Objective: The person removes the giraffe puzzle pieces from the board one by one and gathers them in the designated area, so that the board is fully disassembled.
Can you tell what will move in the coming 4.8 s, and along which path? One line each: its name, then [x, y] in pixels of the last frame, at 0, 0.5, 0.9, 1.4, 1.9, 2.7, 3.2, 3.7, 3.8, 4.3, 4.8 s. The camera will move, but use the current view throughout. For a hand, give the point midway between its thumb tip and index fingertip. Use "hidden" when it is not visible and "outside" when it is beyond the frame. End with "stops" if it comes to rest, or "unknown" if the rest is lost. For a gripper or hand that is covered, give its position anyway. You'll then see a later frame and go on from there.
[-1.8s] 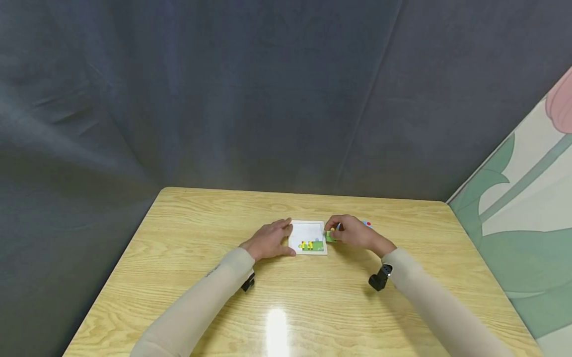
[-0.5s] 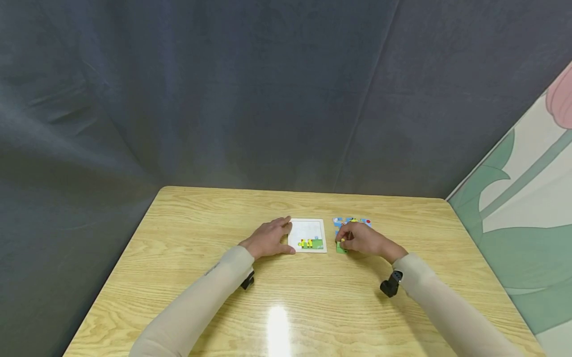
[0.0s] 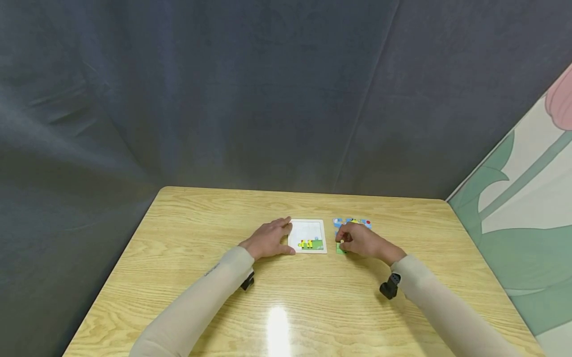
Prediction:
right hand: [344, 246] [345, 246] [339, 240] [327, 238] [316, 240] [315, 246] [315, 246] [314, 245] [315, 245] [317, 243] [321, 241]

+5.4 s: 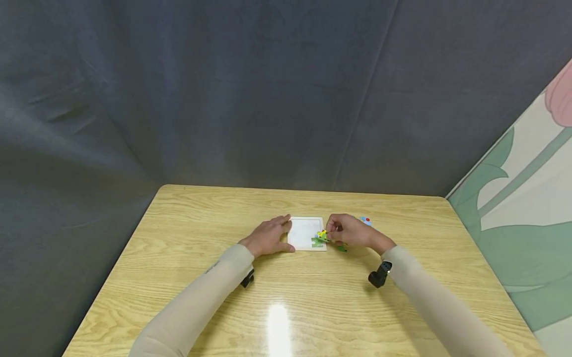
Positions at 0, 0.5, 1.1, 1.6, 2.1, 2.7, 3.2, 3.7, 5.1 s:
yellow giraffe legs puzzle piece: [321, 236] [335, 236] [346, 238] [351, 241] [355, 243] [356, 246] stops
right hand: [335, 237] [346, 236] [357, 238] [364, 242] [365, 244] [365, 246] [364, 246] [354, 235] [325, 244]

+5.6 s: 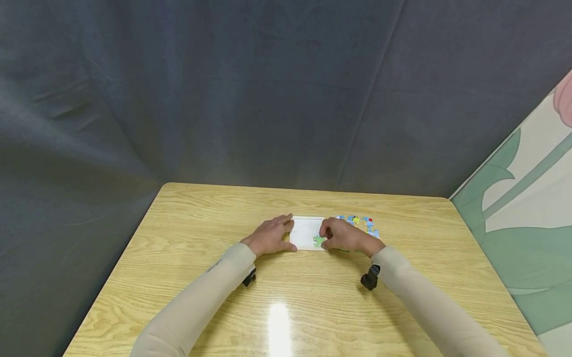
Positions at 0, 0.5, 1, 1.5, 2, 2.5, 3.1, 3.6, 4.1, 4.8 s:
green corner puzzle piece with blue tab: [319, 240] [319, 241] [317, 241] [323, 240] [335, 240] [350, 240] [363, 241] [373, 243] [378, 247] [378, 248]
right hand: [327, 243] [328, 238] [327, 237] [332, 236] [346, 235] [361, 236] [373, 237] [384, 238] [390, 242] [387, 245]

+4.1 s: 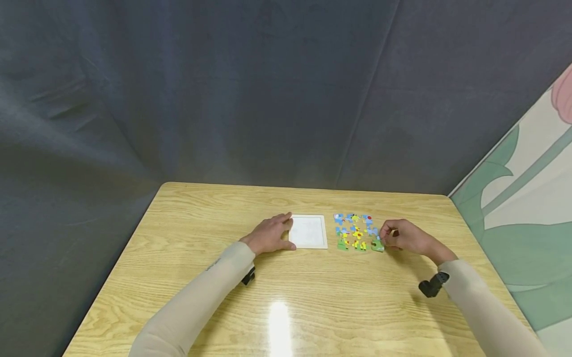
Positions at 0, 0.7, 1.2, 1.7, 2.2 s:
left hand: [301, 234] [301, 234] [301, 234] [302, 232] [296, 213]

